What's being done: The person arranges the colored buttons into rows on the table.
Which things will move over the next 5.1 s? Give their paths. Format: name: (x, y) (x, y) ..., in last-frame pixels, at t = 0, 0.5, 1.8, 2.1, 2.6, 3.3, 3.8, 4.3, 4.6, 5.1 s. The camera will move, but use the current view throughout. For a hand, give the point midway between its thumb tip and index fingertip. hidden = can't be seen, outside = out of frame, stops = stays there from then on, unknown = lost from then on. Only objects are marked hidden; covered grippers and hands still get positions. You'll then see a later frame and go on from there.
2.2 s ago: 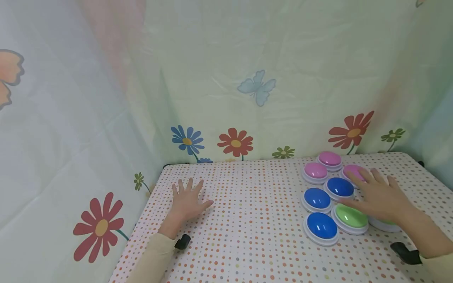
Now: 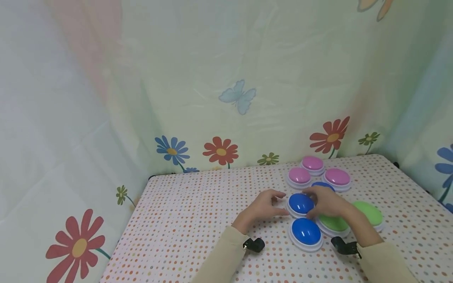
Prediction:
blue button with white base: (301, 204) (293, 205) (272, 186) (271, 182) stops
left hand: (297, 204) (299, 204) (277, 186) (276, 181) (276, 180) (275, 182) (275, 182) (270, 182) (271, 187) (279, 203)
right hand: (312, 205) (307, 203) (284, 185) (283, 180) (282, 180) (281, 182) (282, 182) (282, 177) (284, 182) (290, 194)

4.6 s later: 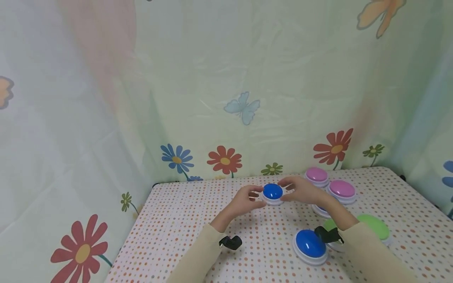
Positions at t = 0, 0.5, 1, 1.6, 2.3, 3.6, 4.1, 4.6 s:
blue button with white base: (310, 245) (310, 245) (310, 245) (310, 244) (306, 244) (289, 240) (274, 218) (256, 196)
left hand: (275, 196) (283, 212) (291, 226) (306, 234) (311, 240) (295, 236) (280, 216) (264, 195)
right hand: (288, 191) (294, 203) (311, 223) (320, 235) (317, 243) (300, 237) (283, 216) (267, 195)

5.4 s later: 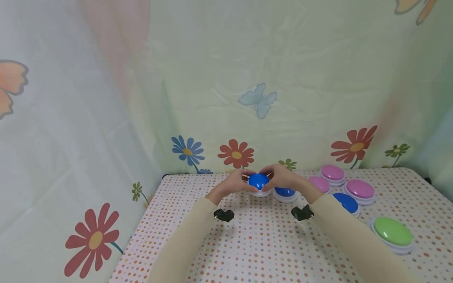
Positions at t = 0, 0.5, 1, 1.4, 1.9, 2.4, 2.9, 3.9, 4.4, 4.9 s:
left hand: (267, 181) (267, 182) (268, 185) (268, 186) (268, 187) (268, 188) (268, 188) (286, 180) (317, 199) (346, 223)
right hand: (270, 181) (270, 183) (271, 185) (271, 186) (271, 187) (270, 188) (270, 185) (306, 180) (339, 202) (364, 227)

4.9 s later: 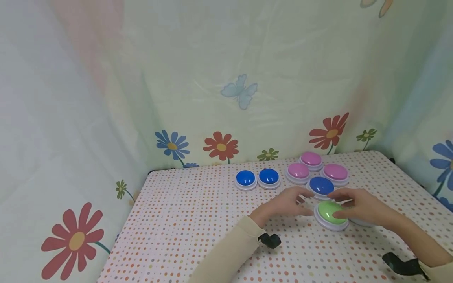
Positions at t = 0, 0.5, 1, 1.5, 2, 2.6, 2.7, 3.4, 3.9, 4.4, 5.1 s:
green button with white base: (331, 214) (332, 213) (332, 213) (324, 215) (299, 211) (267, 207) (262, 205) (237, 199) (224, 192) (222, 183) (223, 180)
left hand: (324, 204) (335, 213) (340, 215) (332, 215) (305, 211) (275, 206) (270, 204) (244, 198) (233, 191) (229, 181) (231, 179)
right hand: (339, 206) (346, 215) (345, 214) (334, 215) (308, 211) (278, 206) (273, 204) (248, 198) (236, 192) (232, 182) (234, 178)

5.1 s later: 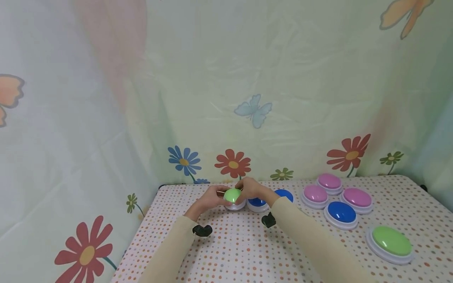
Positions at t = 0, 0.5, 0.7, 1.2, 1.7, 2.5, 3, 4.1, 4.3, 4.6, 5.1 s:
left hand: (242, 196) (241, 196) (241, 197) (242, 198) (242, 197) (240, 193) (248, 180) (301, 188) (310, 190) (317, 190) (322, 194)
right hand: (245, 196) (245, 195) (245, 196) (245, 196) (245, 196) (259, 184) (292, 180) (333, 190) (335, 193) (333, 194) (331, 193)

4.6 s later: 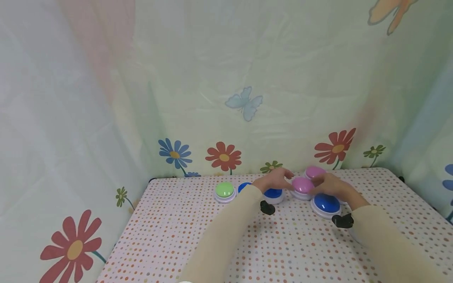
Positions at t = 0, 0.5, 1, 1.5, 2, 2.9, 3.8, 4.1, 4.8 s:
pink button with white base: (303, 186) (303, 187) (302, 185) (289, 175) (261, 172) (224, 190) (200, 186) stops
left hand: (304, 183) (309, 187) (309, 184) (297, 175) (270, 172) (232, 189) (209, 185) stops
right hand: (319, 186) (317, 185) (316, 184) (302, 175) (274, 172) (236, 189) (212, 185) stops

